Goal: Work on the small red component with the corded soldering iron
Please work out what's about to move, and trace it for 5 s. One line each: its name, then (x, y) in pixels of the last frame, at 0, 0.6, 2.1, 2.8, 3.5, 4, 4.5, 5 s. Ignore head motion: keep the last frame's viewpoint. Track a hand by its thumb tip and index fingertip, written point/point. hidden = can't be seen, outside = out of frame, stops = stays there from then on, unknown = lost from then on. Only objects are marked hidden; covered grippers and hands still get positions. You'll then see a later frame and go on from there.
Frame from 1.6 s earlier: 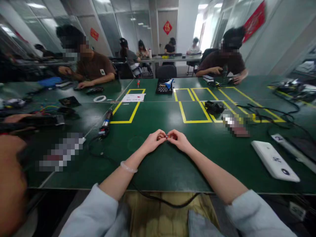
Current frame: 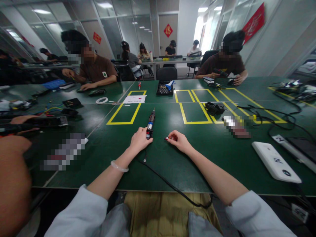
corded black soldering iron with blue label: (151, 124) (166, 128) (129, 125) (108, 125) stops
left hand: (152, 139)/(148, 130) (165, 143)/(164, 133) (128, 136)/(123, 129) (114, 128)/(111, 129) (166, 137)/(169, 135) (167, 142)/(169, 139) (166, 139)/(166, 138) (150, 130)/(151, 126)

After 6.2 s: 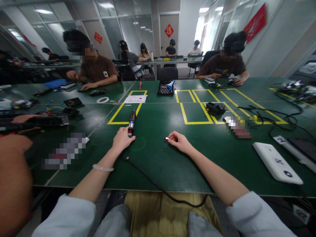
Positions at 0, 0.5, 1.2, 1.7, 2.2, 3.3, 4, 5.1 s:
corded black soldering iron with blue label: (132, 123) (161, 126) (168, 127) (168, 127) (149, 125) (108, 124) stops
left hand: (135, 136)/(130, 129) (161, 141)/(159, 130) (167, 143)/(165, 133) (170, 140)/(164, 130) (147, 139)/(143, 129) (137, 127)/(137, 126) (167, 142)/(168, 136) (168, 140)/(168, 138)

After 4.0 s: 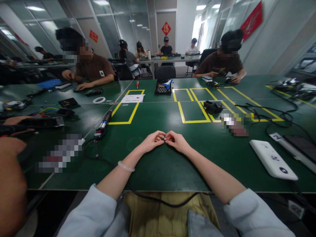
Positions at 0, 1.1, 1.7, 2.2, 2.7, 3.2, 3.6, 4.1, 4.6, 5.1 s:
corded black soldering iron with blue label: (104, 124) (104, 124) (104, 124) (104, 123) (107, 123) (145, 124) (164, 128) (165, 127) (155, 126) (112, 122)
left hand: (164, 142)/(166, 136) (165, 140)/(165, 138) (137, 126)/(141, 128) (103, 133)/(98, 126) (113, 136)/(108, 130) (147, 139)/(144, 130) (164, 143)/(163, 131) (170, 141)/(164, 132) (154, 139)/(151, 128) (113, 132)/(107, 125)
right hand: (166, 142)/(166, 139) (166, 141)/(166, 138) (167, 140)/(167, 138) (167, 140)/(167, 138) (166, 140)/(167, 138) (167, 139)/(166, 137) (168, 138)/(167, 138) (169, 134)/(167, 136) (170, 134)/(168, 134) (168, 137)/(166, 136)

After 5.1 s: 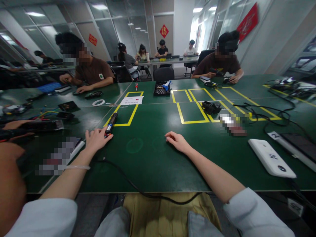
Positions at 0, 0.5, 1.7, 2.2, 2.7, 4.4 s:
left hand: (112, 134)/(107, 127) (116, 129)/(112, 130) (164, 140)/(165, 138) (165, 142)/(165, 137) (164, 140)/(164, 138) (108, 138)/(105, 130)

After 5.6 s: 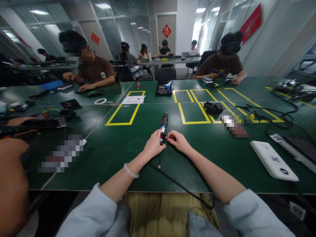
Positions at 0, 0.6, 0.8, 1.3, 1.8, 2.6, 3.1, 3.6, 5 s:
corded black soldering iron with blue label: (163, 128) (165, 127) (165, 126) (155, 124) (109, 124) (104, 127) stops
left hand: (164, 144)/(164, 131) (168, 142)/(164, 130) (169, 139)/(168, 129) (155, 138)/(157, 132) (113, 134)/(113, 128) (152, 128)/(152, 130) (166, 135)/(168, 134) (167, 140)/(166, 138) (164, 137)/(163, 133)
right hand: (168, 140)/(168, 139) (168, 136)/(166, 140) (169, 135)/(166, 140) (171, 133)/(168, 137) (170, 135)/(167, 139) (169, 137)/(167, 140) (166, 141)/(167, 139) (167, 141)/(167, 137) (168, 138)/(169, 136)

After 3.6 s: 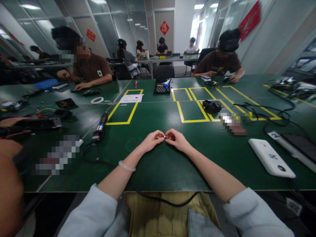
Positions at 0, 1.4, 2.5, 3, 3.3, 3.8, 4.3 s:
corded black soldering iron with blue label: (100, 127) (100, 127) (100, 127) (108, 125) (131, 125) (162, 127) (164, 127)
left hand: (165, 139)/(165, 137) (162, 136)/(162, 132) (105, 137)/(98, 129) (114, 136)/(108, 129) (134, 137)/(131, 125) (162, 142)/(162, 127) (165, 143)/(164, 127)

